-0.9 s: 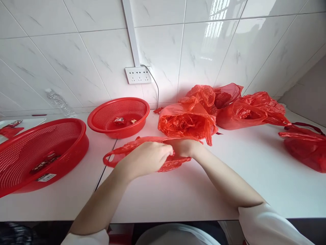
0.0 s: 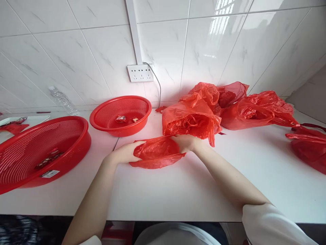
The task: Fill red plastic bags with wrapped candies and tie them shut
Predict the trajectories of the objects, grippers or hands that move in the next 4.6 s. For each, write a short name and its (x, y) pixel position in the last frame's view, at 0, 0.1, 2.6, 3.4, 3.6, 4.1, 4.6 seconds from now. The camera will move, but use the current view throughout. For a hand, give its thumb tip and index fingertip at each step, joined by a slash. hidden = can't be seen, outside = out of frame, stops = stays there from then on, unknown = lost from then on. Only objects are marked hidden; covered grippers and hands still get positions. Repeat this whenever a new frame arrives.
red plastic bag: (158, 152) (158, 151) (153, 154) (153, 154) (153, 154) (153, 154) (148, 154)
small red mesh basket: (121, 116) (121, 116) (176, 57) (138, 106) (133, 114) stops
large red mesh basket: (42, 152) (42, 152) (42, 152) (67, 107) outside (22, 171) (44, 145)
left hand: (145, 156)/(149, 143) (146, 157)/(149, 143) (126, 133)/(123, 129) unknown
right hand: (180, 152)/(171, 142) (180, 152)/(171, 144) (219, 92)/(221, 95) (153, 131)/(149, 121) (100, 158)/(103, 145) (56, 176)/(68, 166) (135, 164)/(131, 162)

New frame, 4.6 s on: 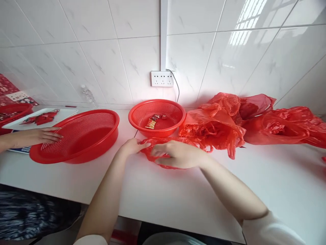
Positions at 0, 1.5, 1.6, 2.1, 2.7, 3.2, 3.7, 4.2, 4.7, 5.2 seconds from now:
red plastic bag: (166, 155) (195, 138) (195, 143) (190, 142) (184, 144) (189, 148) (201, 148) (198, 153) (256, 174) outside
left hand: (150, 144)/(143, 147) (193, 125)/(193, 116) (200, 127)/(195, 129) (187, 112)/(189, 121) (173, 122)/(181, 122) (178, 125)/(173, 127) (163, 135)/(155, 138) (166, 138)/(164, 132) (163, 132)/(160, 129) (167, 133)/(162, 131)
right hand: (159, 161)/(154, 159) (205, 111)/(201, 107) (198, 116)/(191, 114) (202, 115)/(203, 107) (187, 119)/(179, 109) (204, 125)/(198, 128) (228, 136)/(231, 143) (191, 154)/(185, 140) (252, 164)/(258, 163) (283, 143)/(275, 141)

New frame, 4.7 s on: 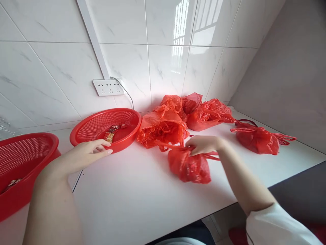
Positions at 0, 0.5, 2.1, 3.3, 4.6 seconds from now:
red plastic bag: (190, 165) (246, 135) stops
red plastic bag: hidden hidden (171, 128) (137, 165) (134, 170)
left hand: (112, 151)/(111, 148) (116, 151)/(115, 149) (149, 122)/(149, 123) (129, 145)/(129, 137) (119, 179)/(126, 168)
right hand: (195, 154)/(198, 152) (206, 132)/(202, 132) (192, 92)/(189, 95) (148, 145)/(136, 144) (151, 169)/(137, 158)

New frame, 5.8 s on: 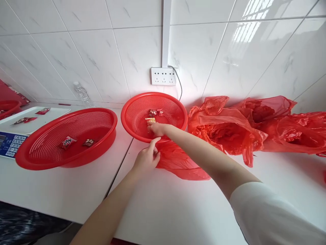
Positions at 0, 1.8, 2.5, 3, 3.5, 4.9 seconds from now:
yellow patterned snack packet: (150, 121) (149, 126) (175, 162) stops
handful of dark red wrapped candies: (155, 112) (155, 112) (155, 112) (156, 116) (154, 114) (188, 150)
left hand: (159, 154)/(161, 139) (163, 120)/(158, 119) (178, 143)/(177, 138) (162, 112)/(150, 111) (164, 114)/(154, 111) (196, 153)/(196, 150)
right hand: (154, 136)/(151, 134) (196, 177)/(182, 147) (198, 176)/(182, 148) (198, 175)/(182, 148) (197, 175)/(182, 149) (196, 172)/(182, 153)

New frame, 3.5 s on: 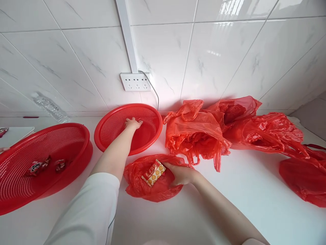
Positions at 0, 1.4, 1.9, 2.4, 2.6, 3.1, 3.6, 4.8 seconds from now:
red plastic bag: (154, 178) (156, 180) (160, 185) (158, 182) (159, 183) (147, 187) (152, 187) (160, 193)
handful of dark red wrapped candies: (134, 122) (163, 166) (162, 188) (162, 188) (162, 188) hidden hidden hidden
left hand: (144, 122)/(134, 119) (168, 174)/(169, 169) (151, 175)/(151, 160) (132, 191)/(131, 191) (133, 188)/(128, 187) (116, 177)/(114, 177) (130, 178)/(116, 171) (169, 161)/(171, 177)
right hand: (174, 188)/(160, 161) (172, 186)/(160, 167) (174, 168)/(163, 164) (195, 171)/(195, 164) (196, 175)/(202, 182) (207, 154)/(205, 154) (195, 153)/(195, 153) (174, 158)/(171, 158)

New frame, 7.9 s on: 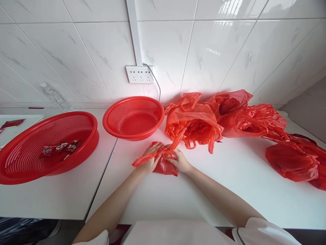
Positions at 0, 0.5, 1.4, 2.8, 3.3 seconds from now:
red plastic bag: (164, 161) (168, 169) (315, 161) hidden hidden
large red mesh basket: (49, 146) (49, 146) (49, 146) (21, 182) (26, 176)
left hand: (160, 155)/(165, 145) (159, 159)/(160, 158) (140, 147)/(141, 142) unknown
right hand: (166, 157)/(164, 149) (169, 168)/(165, 162) (212, 146)/(214, 135) (84, 186)/(83, 169) (73, 179)/(75, 162)

